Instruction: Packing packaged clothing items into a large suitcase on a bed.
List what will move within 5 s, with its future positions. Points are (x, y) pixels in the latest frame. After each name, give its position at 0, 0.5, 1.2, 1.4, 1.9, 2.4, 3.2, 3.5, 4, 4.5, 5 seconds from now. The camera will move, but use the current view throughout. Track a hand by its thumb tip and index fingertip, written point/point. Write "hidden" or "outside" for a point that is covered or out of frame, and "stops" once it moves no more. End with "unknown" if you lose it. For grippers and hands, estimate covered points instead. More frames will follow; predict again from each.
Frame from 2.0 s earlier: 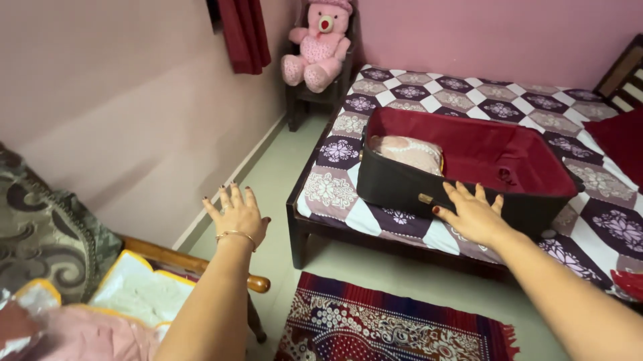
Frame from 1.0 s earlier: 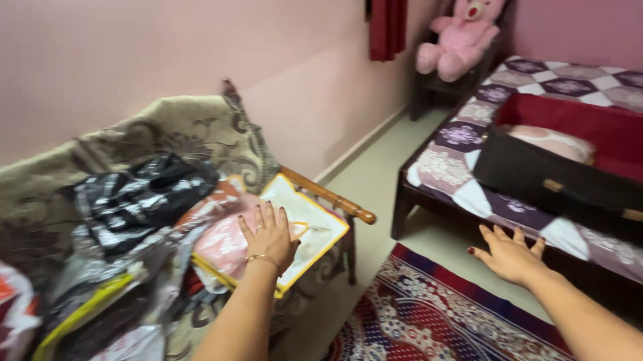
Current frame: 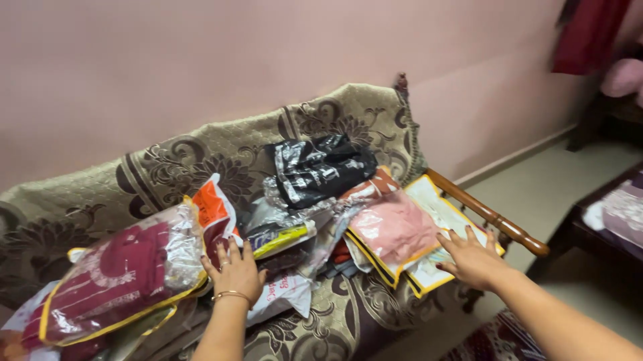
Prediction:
black Astha Collection plastic bag of clothes: (321, 170) (321, 170) (321, 170) (321, 170) (321, 170) (321, 170) (324, 174) (321, 177) (322, 172) (314, 119) (317, 98)
left hand: (264, 271)/(242, 240) (266, 218)/(243, 195) (274, 205)/(251, 184) (270, 189)/(252, 168) (273, 183)/(256, 166) (276, 185)/(259, 168) (291, 169)/(273, 172) (289, 171)/(286, 180) (288, 158)/(292, 161) (276, 158)/(278, 159) (287, 151)/(271, 152)
right hand: (440, 265)/(438, 234) (422, 210)/(422, 188) (387, 199)/(385, 183) (383, 189)/(382, 172) (378, 182)/(379, 166) (355, 169)/(355, 154) (353, 178)/(357, 174) (353, 180)/(362, 179) (361, 175)/(364, 179) (354, 99)/(349, 98) (350, 70)/(349, 67)

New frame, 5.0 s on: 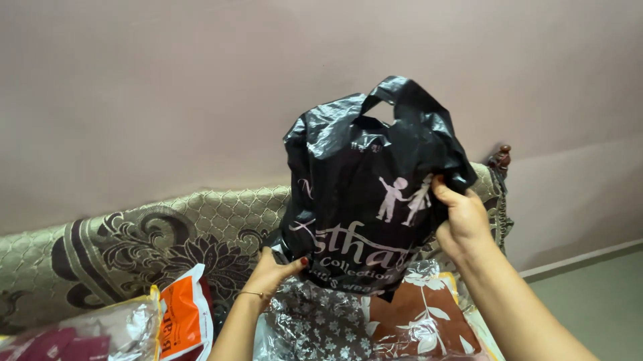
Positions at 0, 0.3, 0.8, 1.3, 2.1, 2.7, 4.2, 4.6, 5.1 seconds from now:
black Astha Collection plastic bag of clothes: (370, 196) (436, 228) outside hidden hidden hidden hidden hidden hidden
left hand: (306, 263)/(285, 245) (359, 246)/(314, 211) (620, 304)/(610, 309) outside unknown
right hand: (439, 179)/(435, 169) (525, 215)/(519, 204) outside unknown

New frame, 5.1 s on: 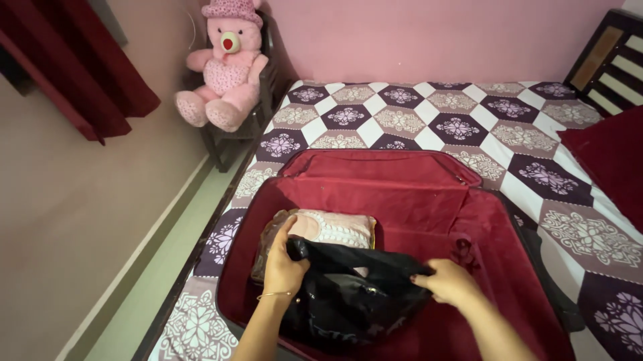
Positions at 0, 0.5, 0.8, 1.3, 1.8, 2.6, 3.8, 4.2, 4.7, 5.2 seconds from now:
black Astha Collection plastic bag of clothes: (352, 294) (350, 292) (351, 305) (371, 297) (368, 290) (356, 293) (356, 270) (347, 271) (331, 286) (334, 291)
left hand: (309, 262)/(295, 220) (287, 254)/(281, 235) (282, 260)/(272, 251) (297, 262)/(300, 264) (302, 266)/(297, 255) (298, 270)/(298, 258) (296, 222)/(288, 228) (289, 215)/(280, 238) (272, 232)/(266, 254) (270, 278)/(274, 254)
right hand: (413, 279)/(420, 274) (436, 272)/(424, 268) (429, 282)/(425, 277) (468, 253)/(455, 245) (418, 309)/(416, 273) (416, 283)/(408, 273) (461, 238)/(455, 236) (444, 243)/(441, 250) (405, 285)/(416, 265) (404, 287)/(408, 283)

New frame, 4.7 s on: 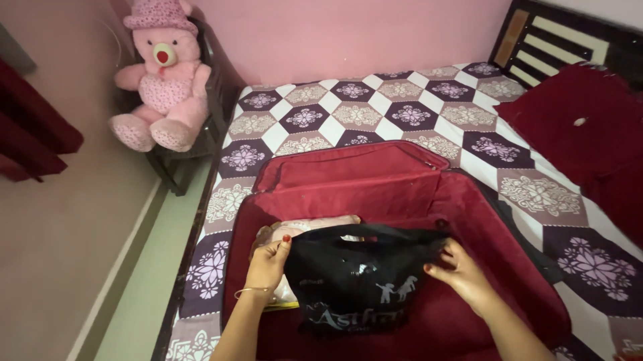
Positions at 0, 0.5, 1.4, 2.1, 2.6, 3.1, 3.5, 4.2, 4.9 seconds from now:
black Astha Collection plastic bag of clothes: (359, 281) (361, 285) (366, 289) (370, 295) (369, 287) (362, 282) (363, 282) (368, 290) (373, 306)
left hand: (288, 238)/(286, 263) (301, 286)/(296, 260) (299, 272)/(299, 280) (304, 288)/(305, 292) (307, 278)/(300, 273) (301, 265)/(288, 244) (291, 273)/(290, 241) (298, 293)/(309, 282) (302, 298)/(308, 292)
right hand: (427, 265)/(431, 244) (422, 267)/(424, 262) (436, 278)/(439, 289) (438, 280)/(437, 281) (437, 271)/(442, 261) (435, 267)/(427, 261) (447, 281)/(431, 266) (442, 288)/(432, 278) (443, 292)/(438, 289)

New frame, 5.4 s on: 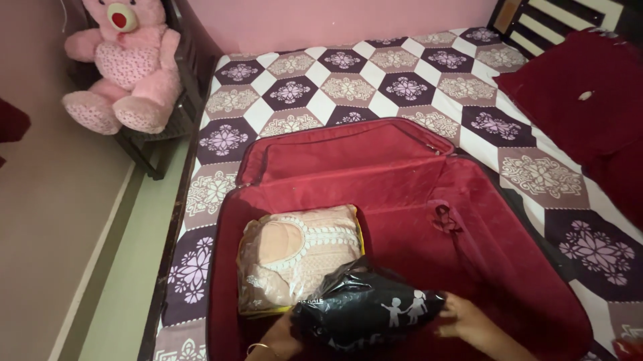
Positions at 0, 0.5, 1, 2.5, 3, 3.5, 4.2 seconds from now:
black Astha Collection plastic bag of clothes: (368, 309) (362, 310) (373, 289) (402, 208) (399, 194) (398, 199) (398, 206)
left hand: (304, 336)/(307, 308) (308, 297)/(295, 294) (323, 236)/(321, 235) (360, 186)/(348, 186) (379, 204)/(365, 173) (390, 208)/(372, 185) (398, 235)/(378, 199)
right hand: (436, 328)/(426, 299) (425, 295)/(429, 293) (451, 254)/(455, 254) (438, 184)/(446, 186) (418, 187)/(415, 163) (408, 194)/(412, 170) (402, 216)/(405, 195)

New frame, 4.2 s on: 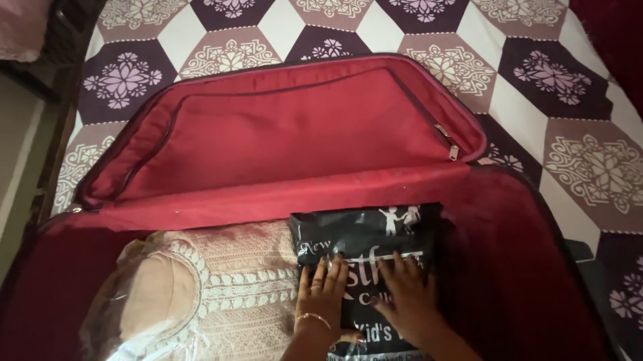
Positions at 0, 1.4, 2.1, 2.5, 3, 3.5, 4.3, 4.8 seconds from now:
black Astha Collection plastic bag of clothes: (370, 281) (401, 292) (408, 293) (408, 287) (405, 299) (382, 286) (387, 297) (366, 285)
left hand: (362, 344)/(341, 262) (356, 255)/(337, 228) (352, 244)/(336, 221) (342, 251)/(333, 214) (341, 256)/(334, 226) (356, 275)/(332, 238) (350, 256)/(327, 237) (354, 317)/(322, 282)
right hand: (373, 304)/(385, 260) (403, 256)/(407, 217) (409, 227)/(419, 215) (413, 229)/(419, 217) (411, 235)/(418, 228) (385, 273)/(393, 233) (403, 265)/(410, 239) (393, 328)/(401, 278)

